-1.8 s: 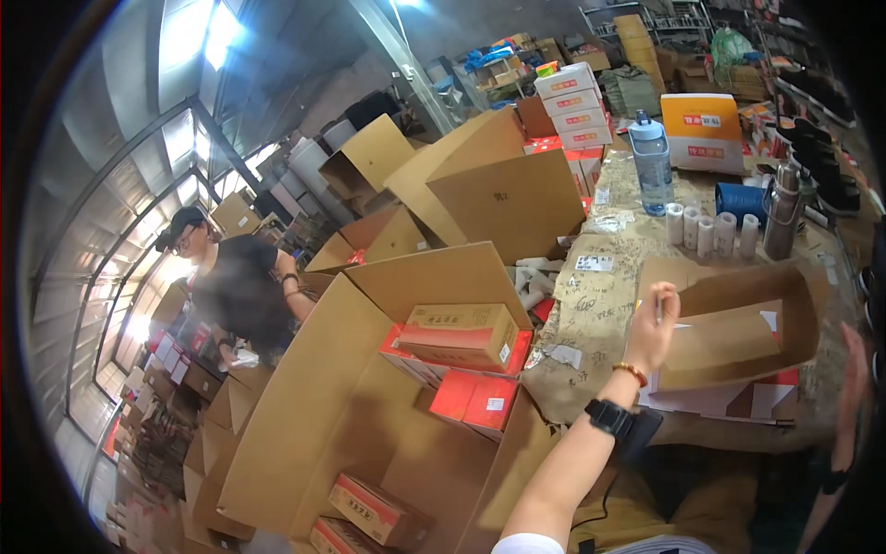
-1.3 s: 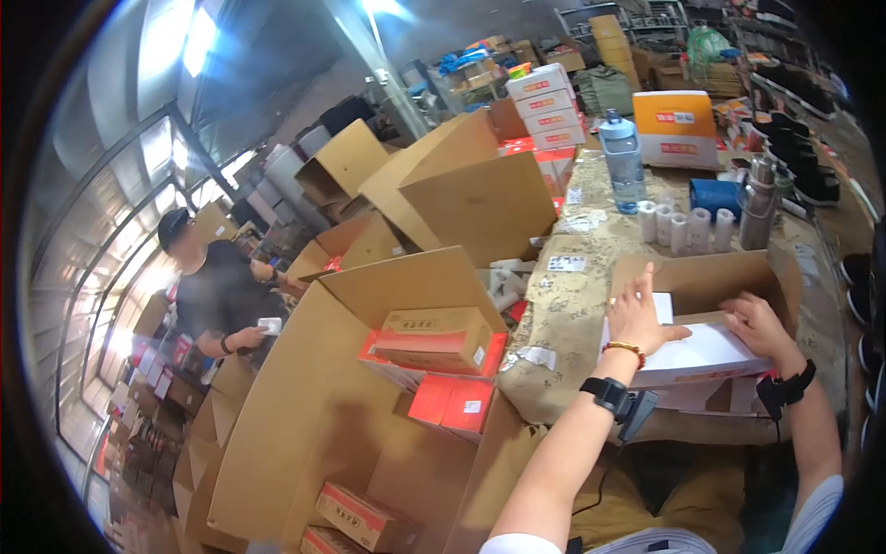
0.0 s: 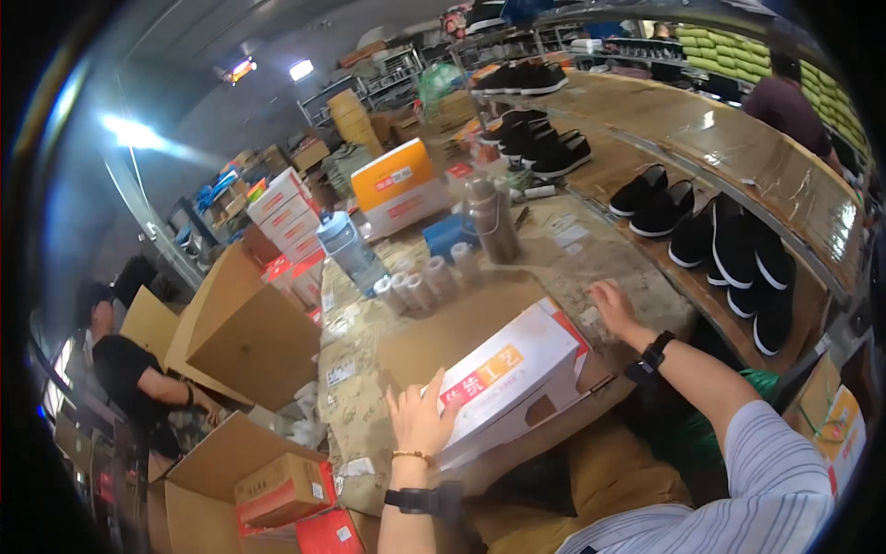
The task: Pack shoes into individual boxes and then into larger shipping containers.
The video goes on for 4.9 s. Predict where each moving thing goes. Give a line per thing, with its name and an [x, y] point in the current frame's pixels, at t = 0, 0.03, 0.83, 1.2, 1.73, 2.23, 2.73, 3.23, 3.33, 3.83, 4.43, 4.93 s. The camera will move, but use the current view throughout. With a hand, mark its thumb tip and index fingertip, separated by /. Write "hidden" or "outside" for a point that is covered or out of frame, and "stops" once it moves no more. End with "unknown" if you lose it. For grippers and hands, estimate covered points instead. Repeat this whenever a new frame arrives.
white and red shoe box: [491, 363] [487, 367] [315, 403] stops
stack of flat brown box blanks: hidden hidden hidden hidden hidden outside outside outside outside [692, 539] [764, 356] [557, 285]
left hand: [447, 398]/[433, 375] [446, 401]/[431, 377] [419, 447]/[409, 421] [545, 521]/[537, 502] [452, 443]/[467, 428] [477, 418]/[489, 411] [477, 419]/[486, 415] [462, 428]/[472, 424] [461, 430]/[471, 425] [448, 443]/[463, 433] [539, 460]/[561, 462] [537, 409]/[500, 396]
right hand: [592, 291]/[591, 289] [596, 296]/[596, 292] [606, 322]/[606, 309] [626, 393]/[624, 370] [686, 520]/[687, 516] outside outside/[706, 547] outside/[698, 553] outside [705, 547]/[710, 546] [833, 394]/[840, 373] [704, 248]/[688, 243]

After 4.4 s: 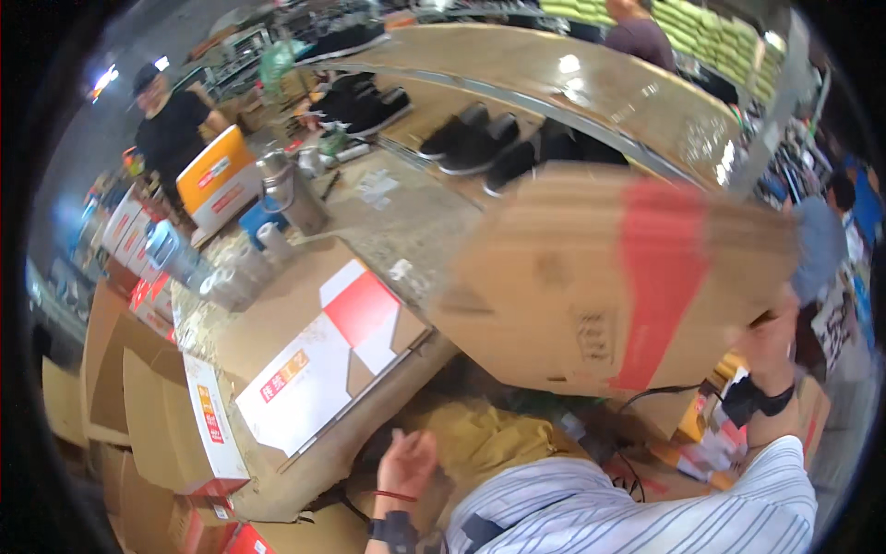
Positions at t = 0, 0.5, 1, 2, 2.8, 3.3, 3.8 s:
stack of flat brown box blanks: [616, 284] [349, 245] [336, 338] [328, 358] [324, 336] [377, 367] [377, 367]
brown shoe box with red stripe: hidden hidden hidden hidden [305, 341] [272, 349] [232, 344]
left hand: [390, 430]/[419, 426] [343, 381]/[315, 373] [271, 398]/[263, 393] [232, 450]/[234, 433] [266, 438]/[262, 425] [267, 440]/[245, 431] [184, 384]/[189, 368]
right hand: [723, 323]/[729, 297] [495, 170]/[480, 170] [432, 360]/[431, 362] [454, 204]/[456, 208] [410, 326]/[418, 277] [382, 333]/[378, 281] [294, 250]/[259, 213]

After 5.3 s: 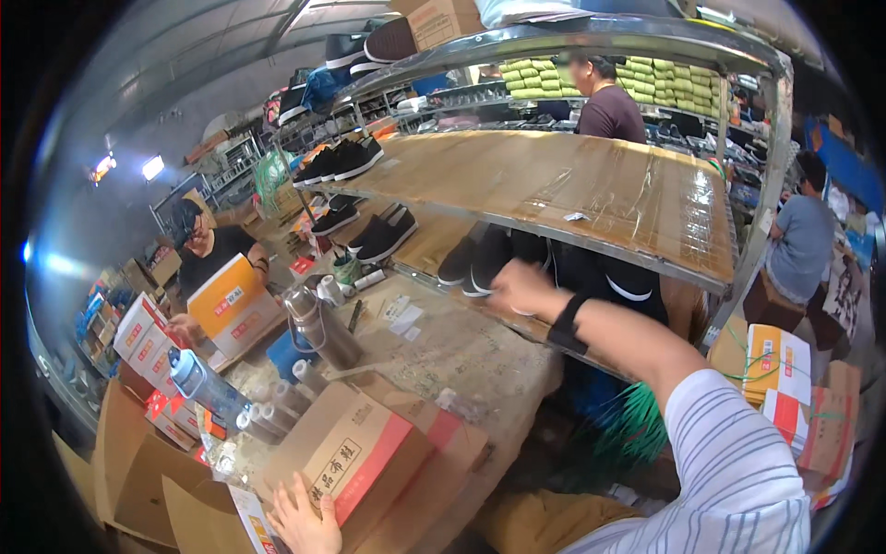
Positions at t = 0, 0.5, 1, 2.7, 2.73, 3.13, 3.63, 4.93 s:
brown shoe box with red stripe: [346, 457] [348, 461] [323, 465] [319, 483] [319, 486] [313, 497] outside hidden
pair of black cloth shoes: [602, 274] [548, 293] [477, 401] hidden hidden hidden hidden hidden
left hand: [326, 497]/[294, 477] [335, 496]/[296, 476] [365, 518]/[344, 505] [342, 531]/[300, 492] [357, 529]/[307, 485] [362, 530]/[300, 495] outside unknown
right hand: [496, 300]/[505, 291] [546, 270]/[552, 279] [475, 416]/[442, 419] [388, 449]/[351, 422] [393, 452]/[352, 425] [386, 451]/[350, 407] [396, 464]/[347, 432] [383, 457]/[364, 445]

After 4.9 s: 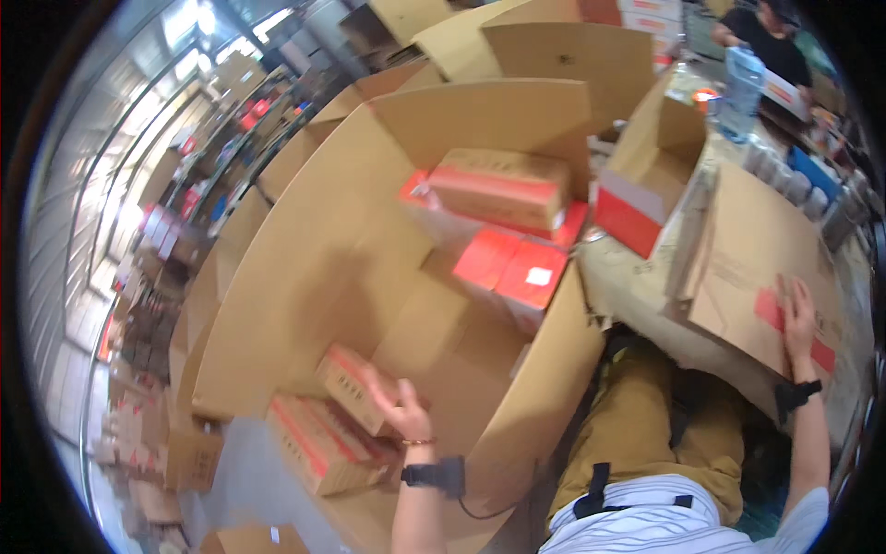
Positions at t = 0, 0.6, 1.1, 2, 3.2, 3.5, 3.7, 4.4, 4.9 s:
brown shoe box with red stripe: [761, 270] [761, 292] [754, 262] [789, 252] [781, 261] [782, 266] [785, 268] [789, 269] [803, 261]
left hand: [400, 384]/[372, 370] [694, 322]/[682, 277] [677, 287]/[667, 255] [762, 242]/[744, 172] [769, 256]/[774, 220] [775, 269]/[775, 230] [775, 272]/[778, 232] [781, 276]/[777, 234] [782, 274]/[793, 250]
right hand: [789, 301]/[792, 279] [803, 384]/[823, 365] [823, 376]/[837, 347] [827, 269]/[832, 254] [849, 301]/[846, 299] unknown

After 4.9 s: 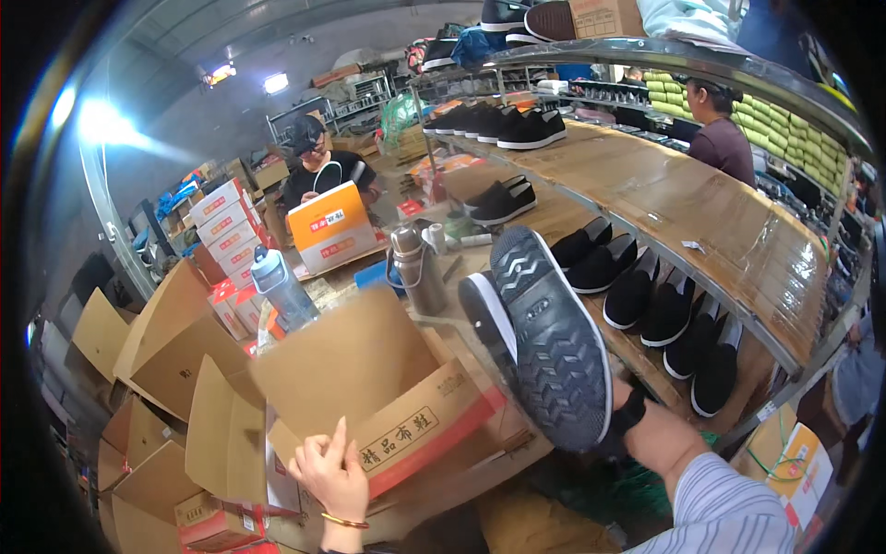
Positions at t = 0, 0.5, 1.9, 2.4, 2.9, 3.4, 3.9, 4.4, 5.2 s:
brown shoe box with red stripe: [377, 402] [333, 408] [369, 425] [374, 424] [381, 445] outside outside outside outside
pair of black cloth shoes: [543, 339] [469, 408] hidden hidden hidden hidden hidden hidden hidden
left hand: [355, 447]/[344, 422] [408, 441]/[384, 409] [344, 473]/[336, 438] [385, 473]/[358, 419] [412, 490]/[367, 443] outside outside outside outside
right hand: [568, 321]/[544, 319] [510, 417]/[491, 410] [441, 390]/[423, 360] [457, 406]/[430, 385] [479, 395]/[456, 353] [428, 450]/[397, 403] [398, 444]/[378, 429] [397, 453]/[377, 439] [393, 467]/[374, 452]

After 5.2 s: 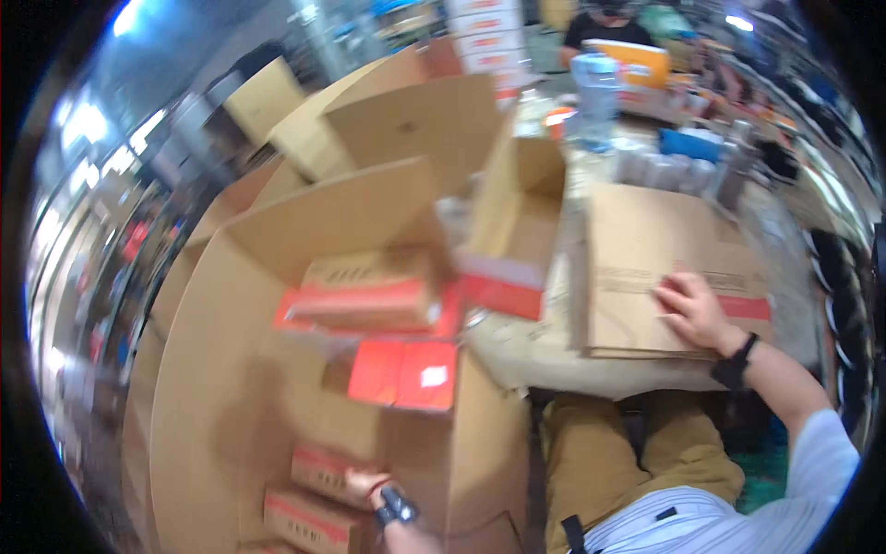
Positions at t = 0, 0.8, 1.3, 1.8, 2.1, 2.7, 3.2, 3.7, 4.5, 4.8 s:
brown shoe box with red stripe: [671, 274] [692, 279] [752, 251] [701, 237] [680, 238] [716, 266] [699, 253] [698, 249] [732, 224] [732, 224]
pair of black cloth shoes: [841, 322] [841, 322] [841, 322] [841, 322] [841, 322] [841, 322] [841, 322] [838, 297] [816, 263] [800, 218]
left hand: [339, 469]/[337, 462] [588, 325]/[566, 294] [643, 286]/[607, 242] [649, 213]/[624, 185] [652, 254]/[617, 186] [669, 245]/[668, 201] [687, 260]/[675, 221] [690, 260]/[681, 222] [764, 266]/[759, 226] [697, 287]/[703, 277]
right hand: [668, 317]/[661, 292] [735, 356]/[754, 322] [800, 308]/[815, 274] [729, 242]/[720, 224] [785, 207]/[782, 201] [753, 252]/[759, 222] [809, 277]/[810, 276] [848, 286]/[839, 287] [823, 309]/[811, 291] [797, 239]/[802, 234]

